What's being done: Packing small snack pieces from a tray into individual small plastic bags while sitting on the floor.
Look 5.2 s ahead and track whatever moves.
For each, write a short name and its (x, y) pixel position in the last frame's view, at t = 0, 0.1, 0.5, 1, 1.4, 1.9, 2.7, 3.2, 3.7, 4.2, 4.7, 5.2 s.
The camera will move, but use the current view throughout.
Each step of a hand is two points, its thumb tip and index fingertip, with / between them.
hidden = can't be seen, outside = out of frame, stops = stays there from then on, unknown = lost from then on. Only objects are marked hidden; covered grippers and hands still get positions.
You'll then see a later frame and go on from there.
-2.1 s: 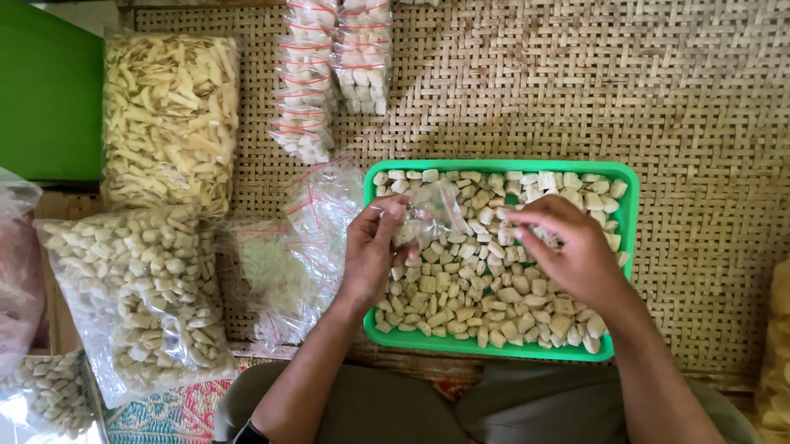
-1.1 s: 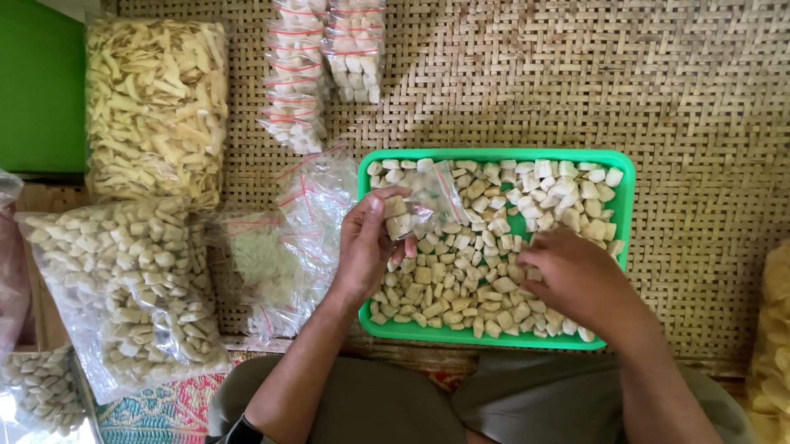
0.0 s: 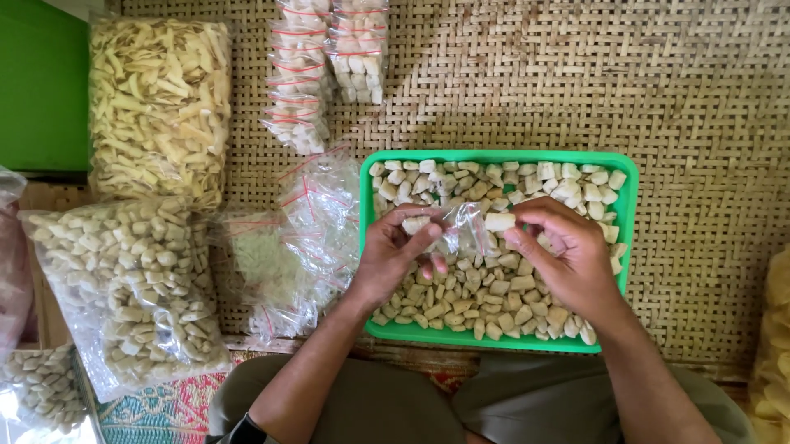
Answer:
small clear zip bag: (448, 229) (449, 230) (453, 234) (451, 235) (454, 235) (450, 233) (427, 206) (432, 214) (446, 225) (444, 229) stops
pale pillow-shaped snack piece: (500, 222) (498, 225) (483, 229) (467, 224) (462, 224) (448, 221) (416, 196) (422, 202) (439, 213) (444, 217) stops
pale pillow-shaped snack piece: hidden hidden hidden hidden hidden hidden hidden (506, 240) (481, 224) (465, 229) (471, 236) (464, 235)
left hand: (434, 227)/(438, 212) (433, 224)/(439, 211) (442, 233)/(448, 215) (451, 238)/(451, 220) (450, 237)/(453, 217) (448, 238)/(442, 212) (422, 211)/(415, 196) (420, 213)/(417, 201) (440, 223)/(436, 212) (446, 229)/(440, 214) stops
right hand: (512, 232)/(506, 225) (512, 235)/(506, 227) (498, 238)/(492, 225) (482, 230)/(479, 233) (488, 234)/(479, 226) (485, 235)/(461, 221) (525, 285)/(523, 274) (518, 252)/(512, 236) (499, 231)/(492, 214) (479, 238)/(473, 216) (488, 241)/(476, 221) (486, 238)/(479, 230)

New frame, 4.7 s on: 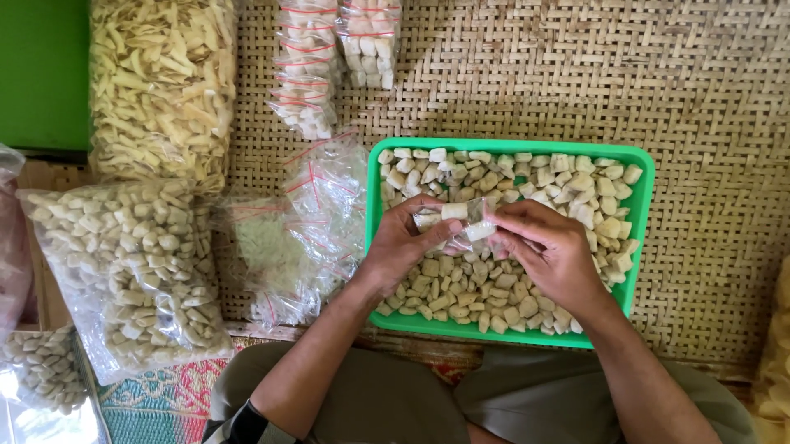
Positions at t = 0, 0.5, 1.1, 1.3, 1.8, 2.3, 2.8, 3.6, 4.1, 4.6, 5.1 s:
small clear zip bag: (458, 223) (457, 224) (457, 226) (457, 226) (459, 228) (458, 228) (443, 214) (434, 198) (442, 207) (455, 232) (457, 232)
pale pillow-shaped snack piece: (454, 211) (453, 212) (457, 213) (457, 212) (460, 214) (458, 215) (438, 204) (425, 191) (434, 199) (457, 222) (457, 221)
pale pillow-shaped snack piece: (480, 229) (473, 228) (473, 226) (469, 226) (464, 229) (456, 231) (442, 217) (431, 202) (440, 211) (458, 233) (458, 232)
pale pillow-shaped snack piece: hidden hidden hidden hidden hidden hidden hidden hidden (503, 216) (478, 246) (467, 250)
left hand: (456, 223)/(451, 211) (455, 223)/(449, 211) (450, 214)/(455, 212) (450, 220)/(452, 207) (458, 220)/(464, 205) (475, 237)/(467, 183) (448, 231)/(437, 177) (440, 218)/(416, 159) (446, 227)/(430, 169) (459, 245)/(459, 203) (458, 244)/(459, 212)
right hand: (498, 234)/(486, 214) (495, 232)/(489, 224) (493, 231)/(489, 213) (489, 228)/(485, 215) (485, 230)/(482, 231) (485, 236)/(479, 236) (497, 233)/(475, 226) (462, 256)/(466, 252) (512, 228)/(513, 220) (494, 247)/(485, 240) (491, 250)/(475, 242)

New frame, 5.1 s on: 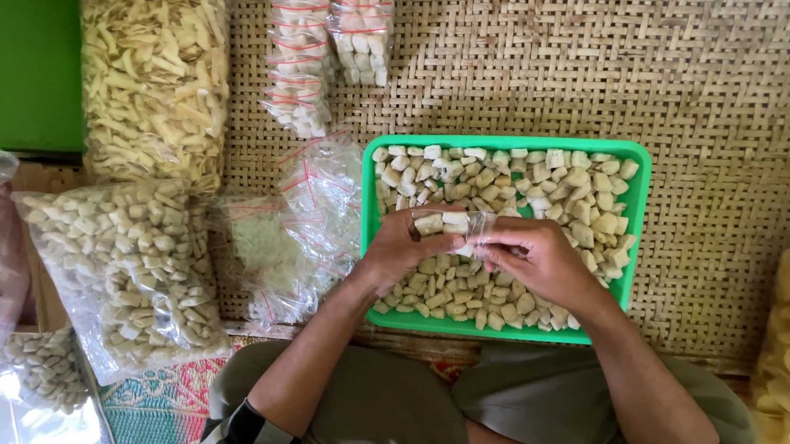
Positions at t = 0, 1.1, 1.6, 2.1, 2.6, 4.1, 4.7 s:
small clear zip bag: (454, 229) (460, 235) (441, 203) (437, 204) (450, 224) (444, 246) (435, 221)
pale pillow-shaped snack piece: (454, 218) (461, 219) (426, 192) (423, 193) (441, 212) hidden hidden
pale pillow-shaped snack piece: (456, 229) (467, 234) (435, 208) (431, 209) (448, 227) hidden hidden
pale pillow-shaped snack piece: (464, 248) (462, 250) (439, 224) (436, 225) (449, 243) (448, 261) (439, 234)
pale pillow-shaped snack piece: hidden hidden hidden hidden (497, 219) (445, 222) (421, 198)
left hand: (455, 242)/(457, 209) (448, 234)/(454, 217) (419, 204)/(431, 188) (400, 185)/(430, 185) (426, 201)/(445, 200) (444, 236)/(453, 229) (424, 206)/(433, 203)
right hand: (489, 248)/(472, 240) (501, 243)/(487, 236) (527, 220)/(520, 202) (493, 240)/(494, 232) (517, 217)/(514, 209) (486, 227)/(467, 214) (475, 257)/(478, 248)

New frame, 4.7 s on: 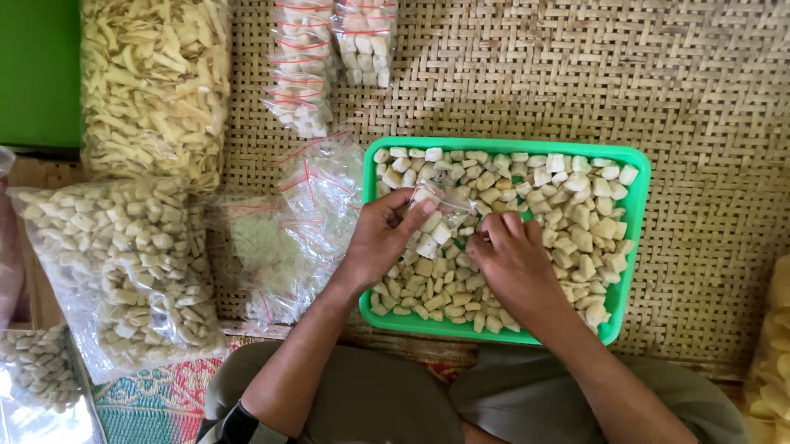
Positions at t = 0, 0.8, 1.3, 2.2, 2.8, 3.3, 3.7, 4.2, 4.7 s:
small clear zip bag: (437, 221) (450, 233) (451, 244) (449, 248) (456, 258) (465, 269) (431, 287) (327, 68) (343, 47)
pale pillow-shaped snack piece: (441, 233) (454, 247) (451, 257) (450, 264) hidden hidden hidden hidden hidden
pale pillow-shaped snack piece: (423, 197) (445, 216) (455, 222) (454, 224) hidden hidden hidden hidden hidden
pale pillow-shaped snack piece: hidden (485, 220) (473, 242) (468, 249) (472, 256) hidden hidden hidden hidden
left hand: (426, 206)/(434, 203) (447, 228)/(456, 223) (452, 236)/(460, 229) (451, 233)/(457, 230) (457, 240)/(463, 235) (460, 234)/(472, 236) (446, 226)/(469, 230) (249, 130)/(283, 114) (170, 145)/(204, 118)
right hand: (475, 257)/(478, 248) (483, 230)/(493, 211) (481, 258)/(470, 232) (483, 257)/(474, 242) (483, 253)/(483, 252) (492, 240)/(483, 229) (463, 261)/(452, 254) (363, 47)/(359, 38) (357, 35)/(356, 29)

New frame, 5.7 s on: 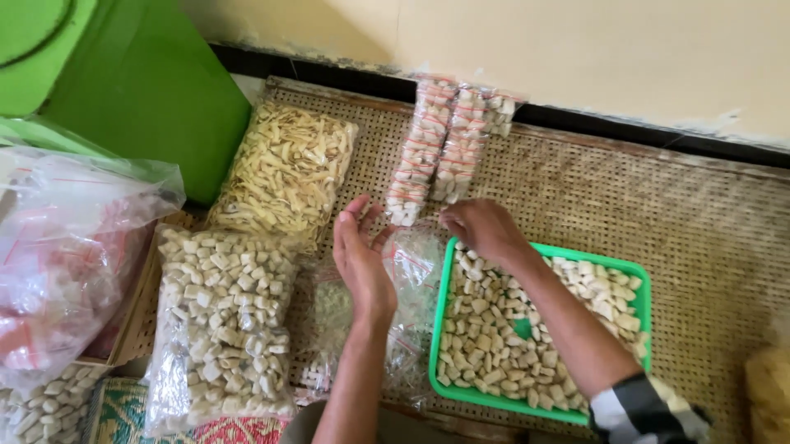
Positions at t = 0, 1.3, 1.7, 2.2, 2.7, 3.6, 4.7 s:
small clear zip bag: hidden hidden hidden (369, 256) (380, 270) (408, 285) (475, 293)
small clear zip bag: hidden hidden hidden hidden hidden (395, 299) (404, 315)
left hand: (342, 215)/(365, 199) (401, 266)/(376, 232) (401, 271)/(381, 243) (387, 266)/(362, 245) (394, 280)/(388, 266) (402, 306)/(385, 282) (405, 311)/(408, 307)
right hand: (452, 225)/(450, 224) (552, 361)/(555, 353) (556, 370)/(562, 362) (554, 364)/(561, 355) (556, 370)/(562, 362) (418, 281)/(415, 280) (482, 265)/(480, 262)

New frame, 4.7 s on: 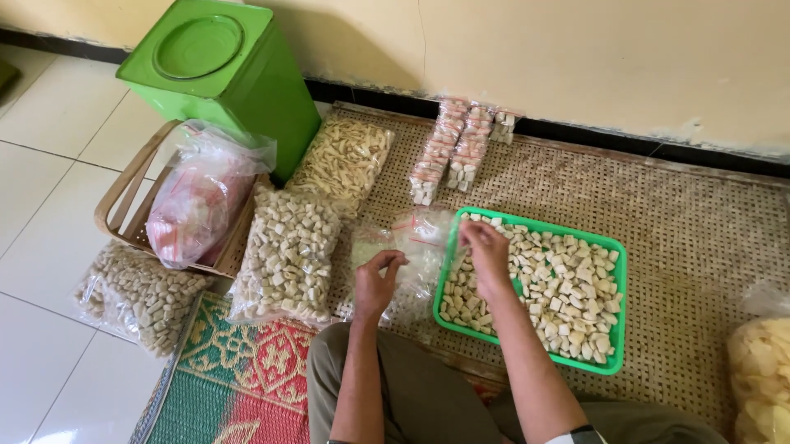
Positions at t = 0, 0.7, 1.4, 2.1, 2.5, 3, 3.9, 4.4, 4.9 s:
small clear zip bag: (457, 248) (535, 284) (526, 284) (521, 290) (528, 268) (529, 277) (528, 294) (520, 284) (524, 286)
pale pillow-shaped snack piece: hidden hidden hidden hidden hidden hidden hidden (586, 302) (533, 292)
left hand: (403, 261)/(406, 258) (447, 263)/(430, 249) (518, 284)/(520, 288) (517, 288)/(518, 286) (519, 255)/(511, 253) (520, 258)/(526, 267) (529, 298)/(539, 272) (529, 295)/(531, 263) (529, 297)/(539, 261)
right hand: (461, 226)/(460, 225) (545, 278)/(542, 268) (536, 282)/(541, 272) (538, 302)/(524, 273) (548, 295)/(540, 287) (547, 293)/(537, 277) (522, 297)/(530, 296) (590, 306)/(592, 303) (535, 289)/(528, 292)

